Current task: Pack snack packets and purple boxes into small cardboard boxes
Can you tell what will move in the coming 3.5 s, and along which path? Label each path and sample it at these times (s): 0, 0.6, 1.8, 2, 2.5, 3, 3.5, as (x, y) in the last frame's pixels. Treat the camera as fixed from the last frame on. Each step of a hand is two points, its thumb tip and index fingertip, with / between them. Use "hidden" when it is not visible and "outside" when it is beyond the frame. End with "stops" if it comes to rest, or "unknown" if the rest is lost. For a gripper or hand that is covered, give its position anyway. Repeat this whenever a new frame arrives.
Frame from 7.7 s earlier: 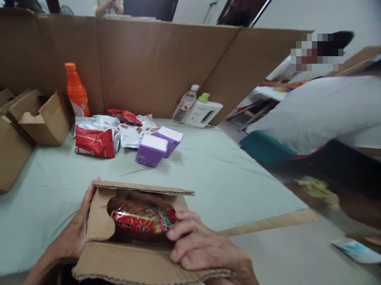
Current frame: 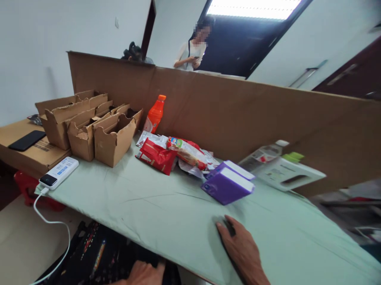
small cardboard box with clear tape: (114, 139) (114, 139) (114, 139) (117, 136) (128, 166) (137, 188) (169, 202)
right hand: (216, 221)/(220, 217) (217, 224)/(219, 219) (121, 254)/(116, 230) (127, 244)/(125, 222) (190, 224)/(193, 192) (175, 216)/(177, 171) (204, 241)/(207, 191)

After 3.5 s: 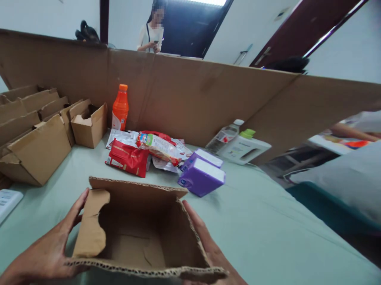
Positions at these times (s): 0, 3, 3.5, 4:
small cardboard box with clear tape: (143, 231) (159, 229) (153, 222) (148, 217)
red and clear snack packet: (160, 148) (136, 208) (137, 210) (150, 208)
left hand: (86, 261)/(84, 193) (108, 249)/(104, 192) unknown
right hand: outside/(183, 205) (166, 212)/(167, 225) (155, 213)/(136, 205) (199, 200)/(172, 193)

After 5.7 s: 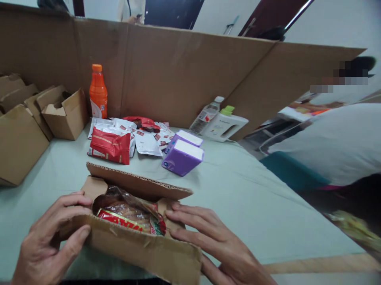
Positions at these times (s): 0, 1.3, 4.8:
small cardboard box with clear tape: (137, 223) (140, 228) (231, 149)
right hand: (190, 243)/(170, 232) outside/(136, 228) unknown

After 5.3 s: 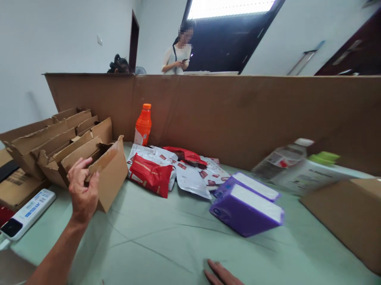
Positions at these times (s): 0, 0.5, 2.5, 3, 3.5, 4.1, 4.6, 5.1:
small cardboard box with torn flaps: (107, 173) outside hidden hidden (199, 268) (200, 256) (207, 252) (215, 248)
purple and white box: (247, 211) (247, 211) (247, 211) (247, 205) (293, 233) (163, 232) (165, 229) (165, 229)
purple and white box: (251, 188) (251, 188) (251, 188) (251, 188) (251, 188) (251, 188) (243, 187) (321, 232)
left hand: (94, 171)/(92, 181) (87, 253)/(99, 263) unknown

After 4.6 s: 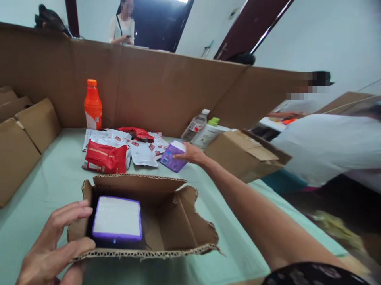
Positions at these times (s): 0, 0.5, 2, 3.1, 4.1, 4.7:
small cardboard box with torn flaps: (141, 231) (142, 226) (145, 222) (141, 222) (241, 234) (293, 199)
purple and white box: (174, 156) (212, 184) (157, 220) hidden hidden hidden
right hand: (172, 155)/(177, 146) (217, 203)/(209, 161) (193, 195)/(182, 191) (180, 238)/(172, 199) (284, 260)/(260, 221) (330, 210)/(327, 198)

